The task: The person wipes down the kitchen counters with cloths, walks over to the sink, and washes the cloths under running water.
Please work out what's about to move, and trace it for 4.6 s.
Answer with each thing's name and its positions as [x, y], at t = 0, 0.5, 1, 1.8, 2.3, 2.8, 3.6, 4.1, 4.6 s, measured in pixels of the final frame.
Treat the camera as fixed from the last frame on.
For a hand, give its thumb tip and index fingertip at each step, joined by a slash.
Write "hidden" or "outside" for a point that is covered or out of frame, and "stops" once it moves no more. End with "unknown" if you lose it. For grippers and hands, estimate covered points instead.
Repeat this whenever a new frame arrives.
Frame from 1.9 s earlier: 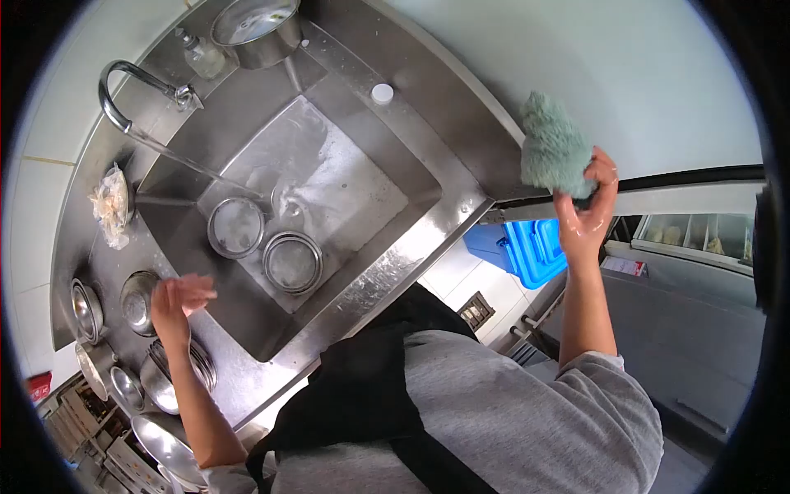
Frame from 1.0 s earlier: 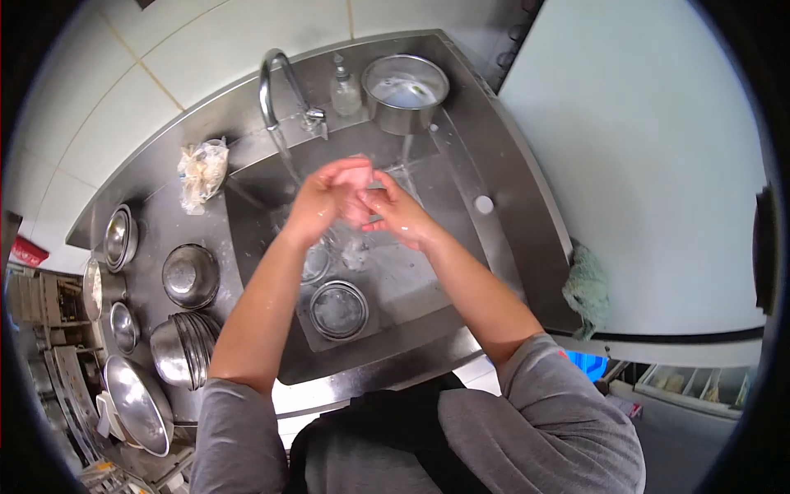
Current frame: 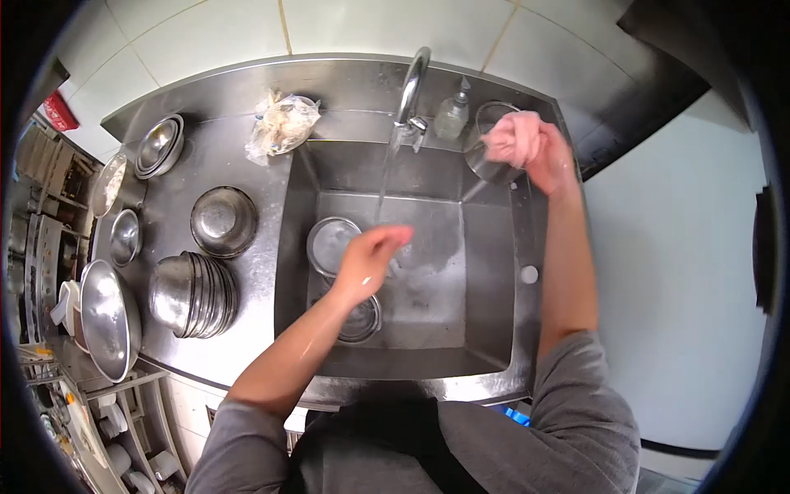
pink cloth: [512, 138] [411, 264] [359, 230] [337, 201] [383, 214] [339, 201] [387, 185] [353, 196] [381, 191]
left hand: [400, 241]/[405, 228] [380, 232]/[393, 232] [359, 206]/[378, 211] [341, 175]/[360, 187] [368, 183]/[384, 206] [334, 184]/[348, 196] [368, 196]/[363, 195] [367, 177]/[377, 186] [376, 173]/[390, 186]
right hand: [540, 119]/[516, 118] [435, 244]/[432, 244] [351, 201]/[355, 220] [324, 191]/[336, 207] [392, 172]/[383, 190] [320, 200]/[334, 224] [397, 141]/[391, 157] [361, 159]/[361, 184] [377, 147]/[380, 166]

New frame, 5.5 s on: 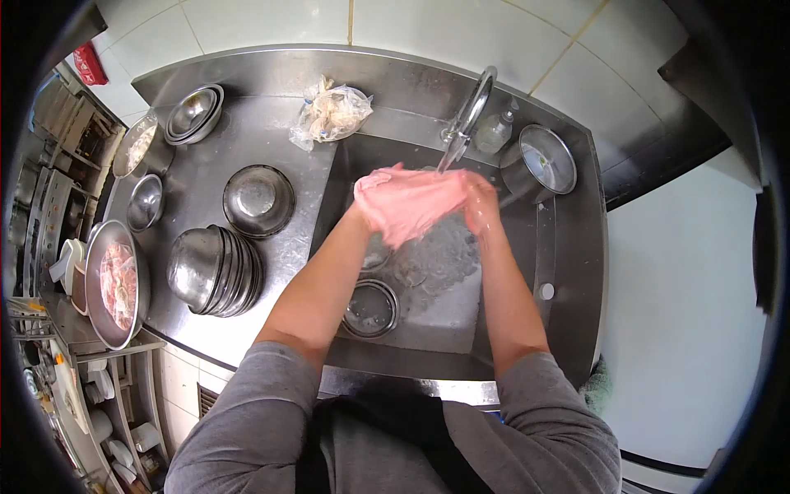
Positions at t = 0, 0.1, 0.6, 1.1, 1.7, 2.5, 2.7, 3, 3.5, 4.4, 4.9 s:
pink cloth: [412, 201] [417, 200] [399, 190] [415, 185] [424, 174] [434, 195] [430, 184] [428, 189] [421, 184] [446, 173] [416, 182]
left hand: [412, 169]/[435, 178] [391, 172]/[415, 178] [415, 175]/[429, 183] [393, 170]/[406, 178] [429, 153]/[428, 148] [434, 176]/[445, 183] [397, 161]/[413, 172] [390, 146]/[441, 154] [424, 168]/[441, 171] [446, 187]/[444, 165] [395, 156]/[414, 160]
right hand: [449, 180]/[443, 180] [463, 173]/[452, 173] [405, 163]/[409, 187] [402, 170]/[414, 189] [430, 188]/[427, 194] [448, 145]/[446, 165] [454, 151]/[453, 165] [440, 167]/[438, 172] [419, 161]/[424, 182] [463, 166]/[455, 166] [404, 183]/[410, 182]

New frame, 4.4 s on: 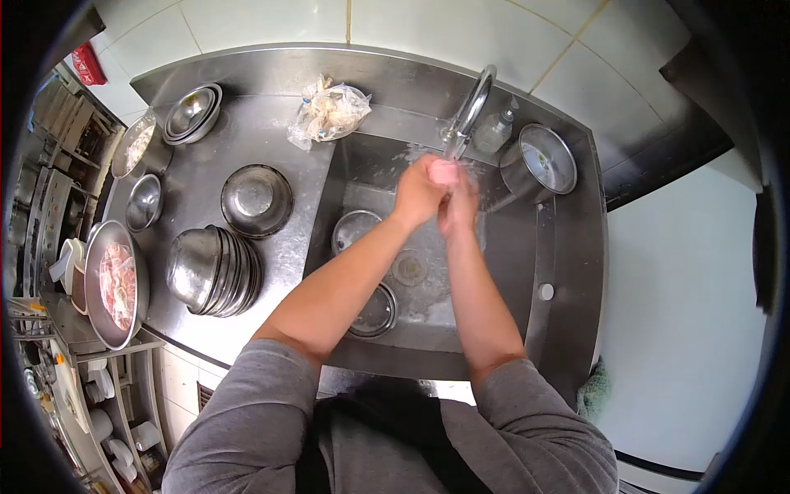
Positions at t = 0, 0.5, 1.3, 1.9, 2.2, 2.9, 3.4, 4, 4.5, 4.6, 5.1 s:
pink cloth: [444, 173] [414, 183] [398, 205] [444, 163] [441, 166] [434, 177] [408, 192] [450, 167] [419, 172] [422, 176] [406, 205]
left hand: [444, 187]/[443, 165] [393, 155]/[412, 160] [412, 233]/[407, 230] [436, 153]/[440, 152] [430, 181]/[432, 166] [425, 181]/[426, 164] [411, 158]/[432, 162] [441, 184]/[440, 160] [393, 146]/[411, 154] [390, 150]/[408, 157] [425, 236]/[434, 229]
right hand: [462, 166]/[454, 166] [402, 184]/[408, 182] [394, 177]/[387, 189] [445, 170]/[440, 165] [467, 144]/[461, 148] [451, 130]/[442, 136] [432, 173]/[434, 168] [461, 156]/[449, 153] [414, 164]/[414, 172] [424, 155]/[424, 158] [392, 189]/[386, 193]

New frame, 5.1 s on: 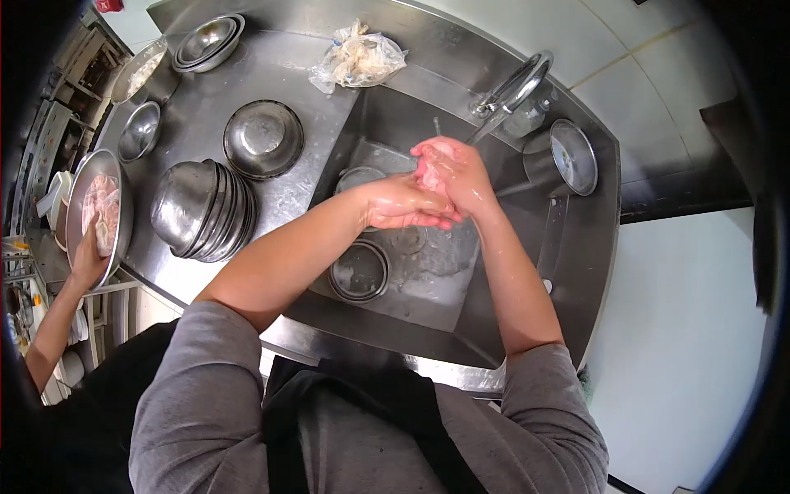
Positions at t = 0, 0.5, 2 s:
pink cloth: [436, 169] [389, 207] [311, 290]
left hand: [451, 206]/[460, 201] [408, 235]/[409, 230] [318, 309]/[321, 286]
right hand: [424, 148]/[416, 152] [380, 185]/[386, 204] [443, 183]/[464, 164]

